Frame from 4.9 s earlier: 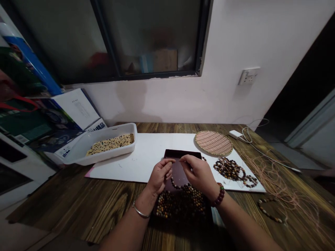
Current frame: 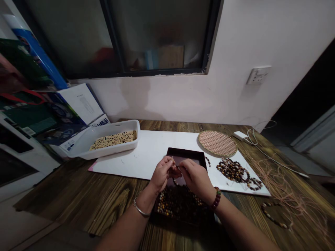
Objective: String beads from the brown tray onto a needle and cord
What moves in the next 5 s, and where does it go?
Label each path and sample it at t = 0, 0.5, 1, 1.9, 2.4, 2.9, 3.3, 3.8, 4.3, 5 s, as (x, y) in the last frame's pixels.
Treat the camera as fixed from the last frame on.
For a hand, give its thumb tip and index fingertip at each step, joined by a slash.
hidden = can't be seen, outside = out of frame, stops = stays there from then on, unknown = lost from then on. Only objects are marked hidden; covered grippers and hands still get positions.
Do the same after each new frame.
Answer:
left hand: (174, 159)/(173, 163) (173, 158)/(172, 163) (174, 159)/(174, 164) (176, 160)/(177, 165) (177, 163)/(176, 164) (179, 164)/(179, 167) (181, 166)/(180, 166) (172, 158)/(174, 159) (168, 158)/(169, 157) (167, 157)/(167, 157)
right hand: (181, 167)/(179, 172) (184, 167)/(181, 170) (183, 168)/(178, 171) (183, 166)/(177, 165) (182, 162)/(179, 164) (182, 161)/(181, 161) (181, 162)/(180, 162) (189, 160)/(188, 160) (199, 173)/(200, 177) (196, 168)/(196, 169)

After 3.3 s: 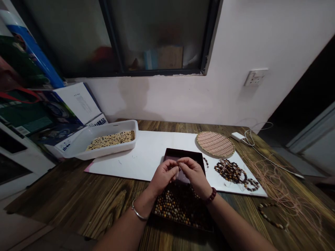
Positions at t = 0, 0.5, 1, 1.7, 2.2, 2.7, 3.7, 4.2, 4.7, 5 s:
beaded cord with needle: (175, 181) (175, 184) (176, 185) (174, 185) (174, 185) (175, 181) (174, 179) (178, 157) (182, 159) (181, 162)
left hand: (179, 167)/(178, 167) (170, 159)/(172, 160) (166, 158)/(167, 158) (165, 158)/(165, 158) (164, 157)/(164, 157) (158, 154)/(158, 154) (158, 154)/(158, 154) (163, 155)/(163, 156) unknown
right hand: (179, 163)/(178, 163) (187, 161)/(186, 161) (197, 174)/(198, 178) (194, 169)/(194, 170) (198, 167)/(195, 168) (198, 156)/(197, 157) (194, 159)/(190, 157) (196, 163)/(194, 165) (197, 165)/(193, 166) (200, 163)/(196, 163)

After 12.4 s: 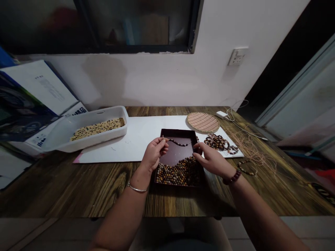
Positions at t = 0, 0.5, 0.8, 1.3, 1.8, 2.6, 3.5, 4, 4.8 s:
left hand: (167, 139)/(167, 141) (163, 138)/(163, 141) (164, 138)/(164, 141) (166, 139)/(164, 142) (175, 144)/(172, 148) (175, 145)/(172, 146) (176, 147)/(174, 146) (173, 146)/(173, 144) (170, 140)/(171, 143)
right hand: (194, 152)/(193, 151) (169, 161)/(167, 163) (164, 162)/(162, 162) (167, 158)/(165, 159) (176, 147)/(172, 145) (183, 148)/(177, 147) (180, 148)/(176, 150) (181, 146)/(178, 148) (180, 148)/(177, 153)

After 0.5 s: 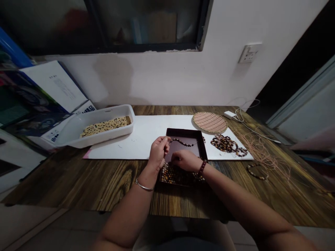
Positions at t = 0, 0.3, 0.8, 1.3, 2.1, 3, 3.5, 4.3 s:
left hand: (169, 137)/(169, 140) (170, 137)/(169, 140) (172, 138)/(170, 141) (181, 144)/(177, 148) (181, 145)/(178, 145) (182, 147)/(180, 146) (179, 146)/(179, 144) (175, 140)/(177, 143)
right hand: (174, 161)/(172, 163) (169, 161)/(167, 161) (172, 158)/(171, 158) (182, 147)/(178, 145) (190, 148)/(183, 147) (186, 148)/(182, 150) (187, 146)/(184, 148) (187, 148)/(183, 153)

